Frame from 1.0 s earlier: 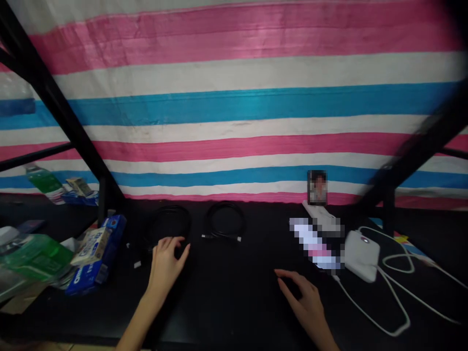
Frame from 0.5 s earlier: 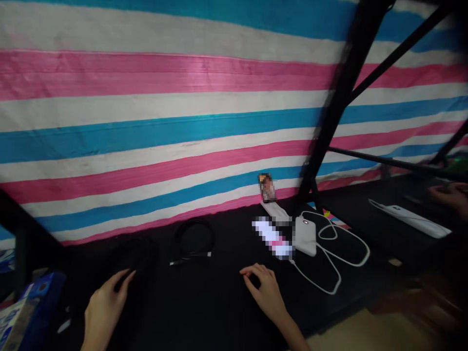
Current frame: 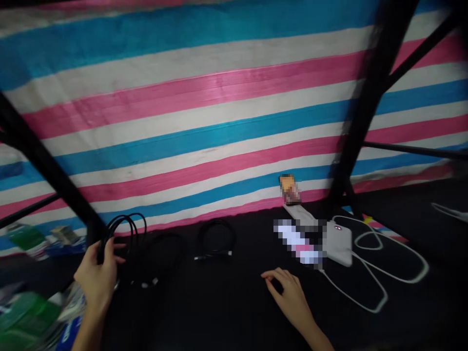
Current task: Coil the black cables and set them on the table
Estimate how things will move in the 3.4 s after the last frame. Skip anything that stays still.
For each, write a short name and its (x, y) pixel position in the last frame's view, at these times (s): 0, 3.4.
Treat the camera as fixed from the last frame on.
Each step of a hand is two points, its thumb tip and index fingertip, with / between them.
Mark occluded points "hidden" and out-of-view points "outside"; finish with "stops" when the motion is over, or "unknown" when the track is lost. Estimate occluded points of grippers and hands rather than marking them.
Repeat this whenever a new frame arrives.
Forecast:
black cable: (121, 240) outside
left hand: (113, 241)/(113, 240) outside
right hand: (269, 280)/(262, 279) outside

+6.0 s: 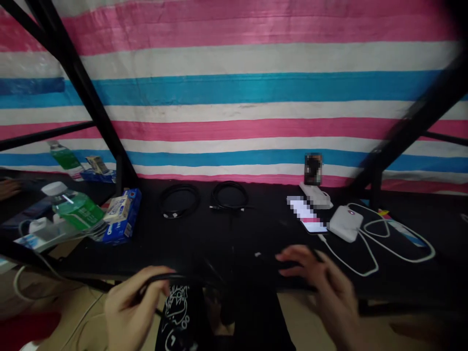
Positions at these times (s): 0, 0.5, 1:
black cable: (219, 281) (213, 286) (214, 310)
left hand: (159, 273)/(165, 273) (190, 289)/(175, 252) (182, 268)/(175, 282)
right hand: (315, 264)/(299, 250) (235, 297)/(227, 269) (235, 315)/(228, 296)

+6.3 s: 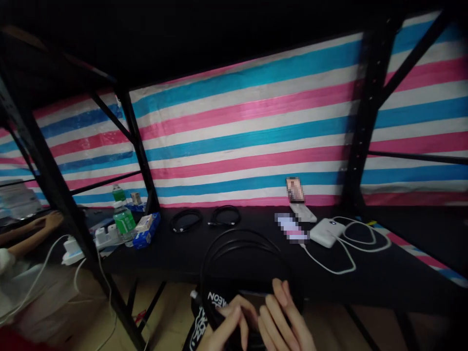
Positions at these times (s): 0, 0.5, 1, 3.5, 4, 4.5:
black cable: (245, 278) (263, 281) (230, 257) (211, 241) (216, 228) (214, 225)
left hand: (239, 302)/outside (232, 266)/(234, 310) (217, 262)/(218, 283) unknown

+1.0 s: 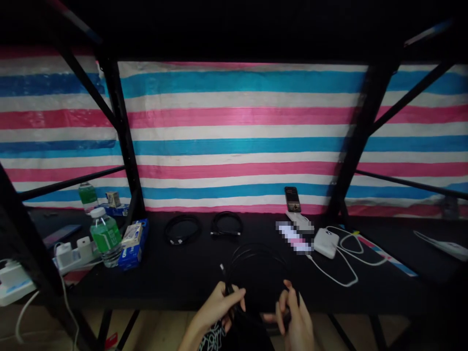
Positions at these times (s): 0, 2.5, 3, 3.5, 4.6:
black cable: (260, 281) (249, 272) (249, 253) (246, 250) (238, 233)
right hand: (289, 285)/(283, 280) (304, 253)/(288, 245) (270, 255)/(261, 250) (257, 246)/(255, 240) (249, 228)/(251, 222)

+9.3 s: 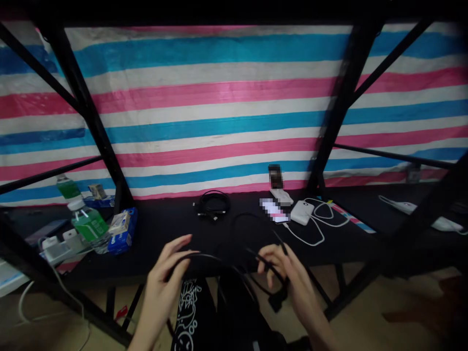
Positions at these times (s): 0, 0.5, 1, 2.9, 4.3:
black cable: (234, 268) (225, 278) (217, 260) (248, 210) (229, 259)
right hand: (284, 252)/(272, 258) (373, 249)/(359, 251) (268, 247)/(251, 240) (264, 212)/(263, 218) (256, 256)/(254, 274)

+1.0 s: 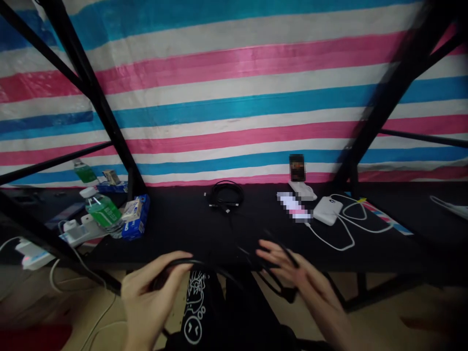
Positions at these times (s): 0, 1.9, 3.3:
black cable: (234, 273) (266, 206) (246, 266)
left hand: (184, 259)/(183, 257) (251, 200)/(251, 212) unknown
right hand: (299, 263)/(274, 248) (285, 210)/(283, 216) (280, 269)/(274, 286)

